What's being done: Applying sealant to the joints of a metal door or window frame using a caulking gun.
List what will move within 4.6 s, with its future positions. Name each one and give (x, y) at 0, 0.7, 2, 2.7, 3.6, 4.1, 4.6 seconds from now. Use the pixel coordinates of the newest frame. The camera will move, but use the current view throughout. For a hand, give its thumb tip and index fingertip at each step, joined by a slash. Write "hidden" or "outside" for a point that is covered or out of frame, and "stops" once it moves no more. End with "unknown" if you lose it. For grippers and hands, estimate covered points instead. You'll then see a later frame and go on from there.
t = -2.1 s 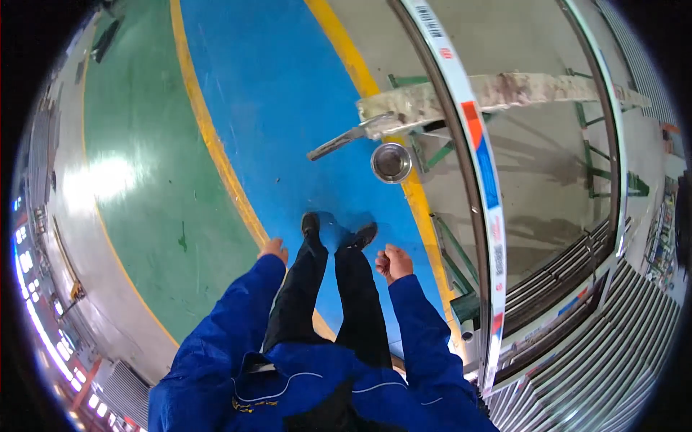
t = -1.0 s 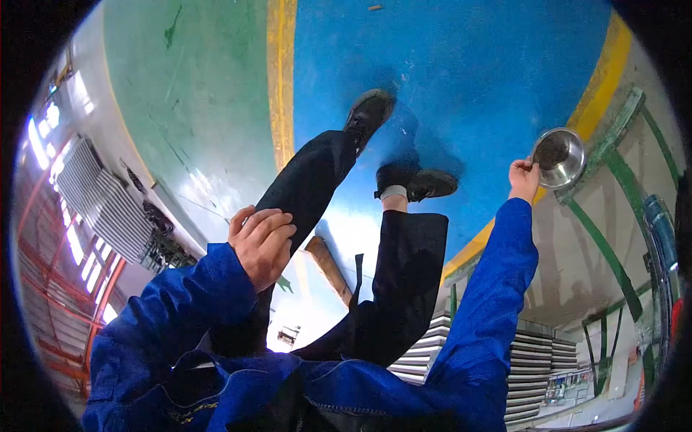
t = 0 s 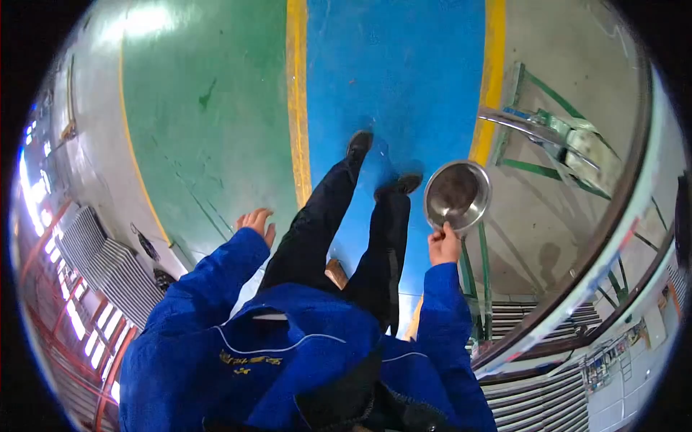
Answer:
stainless steel bowl: (457, 198) (503, 207) (511, 182) (502, 205) (494, 202) (482, 173) (492, 186)
left hand: (272, 228)/(271, 215) (282, 266)/(283, 258) (314, 247)/(315, 241) (291, 246)/(293, 241) (286, 237)/(288, 234) (283, 234)/(286, 231) (280, 233)/(282, 232)
right hand: (447, 221)/(446, 226) (487, 256)/(478, 262) (493, 245)/(474, 252) (479, 277)/(473, 278) (468, 279)/(468, 278) (460, 262)/(461, 259) (470, 262)/(464, 262)

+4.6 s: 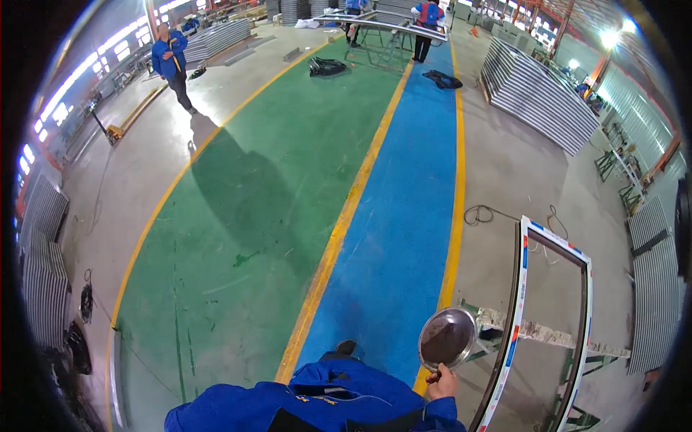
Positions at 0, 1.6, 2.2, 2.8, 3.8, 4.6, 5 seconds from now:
stainless steel bowl: (448, 339) (455, 362) (460, 376) (463, 389) (466, 372) (491, 393) (504, 406)
left hand: (304, 371)/(303, 372) (430, 365)/(438, 364) (437, 374)/(441, 366) (442, 385)/(446, 373) (443, 372)/(444, 371) (473, 388)/(473, 390) (492, 408)/(492, 404)
right hand: (443, 364)/(440, 367) (460, 398)/(477, 387) (440, 415)/(460, 390) (436, 414)/(456, 394) (447, 407)/(469, 393) outside outside

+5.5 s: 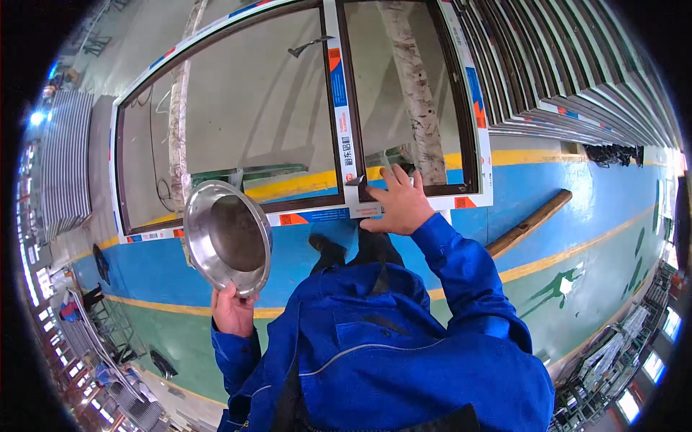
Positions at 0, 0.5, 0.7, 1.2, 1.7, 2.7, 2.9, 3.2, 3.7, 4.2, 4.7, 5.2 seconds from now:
left hand: (229, 284)/(230, 268) (229, 288)/(231, 274) (232, 288)/(233, 272) (230, 283)/(231, 267) (229, 282)/(231, 268) (232, 289)/(233, 274) (235, 289)/(237, 274) (242, 287)/(242, 273) (242, 284)/(244, 274) (238, 268)/(246, 266) (231, 271)/(238, 268) (226, 274)/(234, 269)
right hand: (370, 223)/(374, 188) (363, 228)/(365, 188) (372, 227)/(368, 187) (380, 227)/(375, 188) (377, 234)/(364, 193) (374, 228)/(365, 199) (373, 225)/(368, 202) (365, 216)/(379, 207) (363, 205)/(375, 199) (376, 189)/(383, 175) (387, 174)/(393, 155) (375, 192)/(387, 178)

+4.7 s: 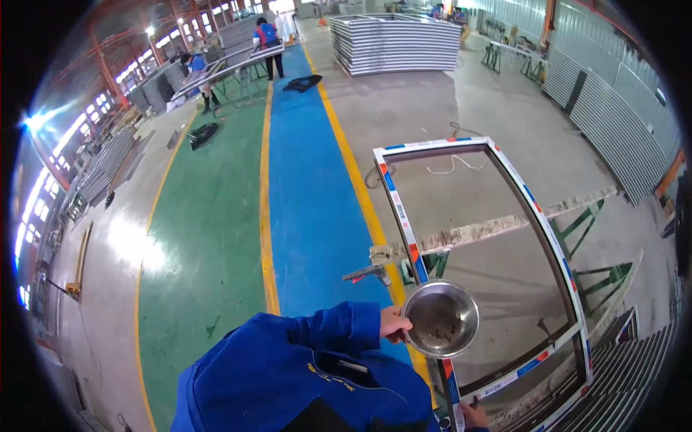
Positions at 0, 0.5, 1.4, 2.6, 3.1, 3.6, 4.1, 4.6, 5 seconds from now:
stainless steel bowl: (440, 319) (438, 320) (460, 344) (427, 312) (422, 307) (415, 303) stops
left hand: (410, 326)/(411, 330) (410, 322)/(411, 327) (433, 343)/(444, 335) (397, 314)/(401, 313) (390, 310)/(395, 307) (382, 308)/(388, 305) (381, 308)/(385, 306) (382, 310)/(386, 309) (385, 312)/(390, 306)
right hand: (460, 405)/(471, 403) (459, 407)/(465, 409) (469, 387)/(469, 360) (452, 411)/(457, 397) (451, 408)/(456, 400) (447, 405)/(456, 400) (448, 408)/(458, 400) (449, 414)/(458, 401) (446, 415)/(449, 402)

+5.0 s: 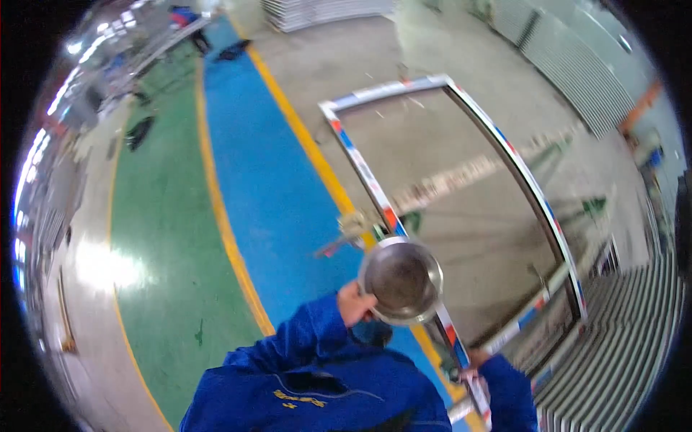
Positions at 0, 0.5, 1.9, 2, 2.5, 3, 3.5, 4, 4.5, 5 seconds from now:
stainless steel bowl: (400, 281) (397, 283) (407, 283) (407, 283) (403, 282) (403, 283) (429, 292) (460, 315) (463, 314) (466, 314)
left hand: (375, 298)/(378, 289) (372, 299)/(376, 292) (385, 295)/(386, 287) (386, 295)/(387, 287) (383, 296)/(384, 286) (377, 299)/(383, 295) (397, 303)/(402, 295) (433, 316)/(434, 313) (438, 314)/(439, 312) (440, 315)/(441, 313)
right hand: (457, 377)/(455, 362) (458, 374)/(463, 365) (461, 364)/(464, 357) (462, 365)/(464, 354) (459, 351)/(464, 335) (462, 371)/(466, 349) (449, 341)/(447, 307) (481, 367)/(495, 335) (484, 427)/(493, 409) (476, 431)/(483, 416)

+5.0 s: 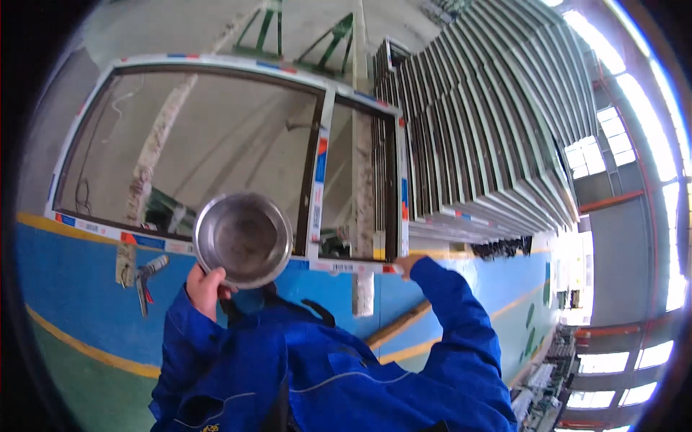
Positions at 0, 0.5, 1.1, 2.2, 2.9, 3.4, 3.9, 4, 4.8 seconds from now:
stainless steel bowl: (242, 240) (236, 243) (231, 247) (231, 251) (225, 254) (225, 257) (226, 245) (226, 243) (235, 217)
left hand: (219, 269)/(223, 262) (215, 275)/(219, 266) (210, 277)/(214, 271) (208, 281)/(211, 275) (204, 286)/(207, 279) (204, 287)/(207, 281) (207, 275)/(211, 267) (208, 274)/(212, 266) (211, 248)/(214, 241)
right hand: (405, 281)/(396, 264) (401, 279)/(395, 262) (402, 282)/(400, 271) (401, 284)/(397, 268) (398, 284)/(395, 265) (401, 280)/(396, 263) (297, 248)/(264, 226) (290, 246)/(260, 230) (379, 174)/(381, 150)

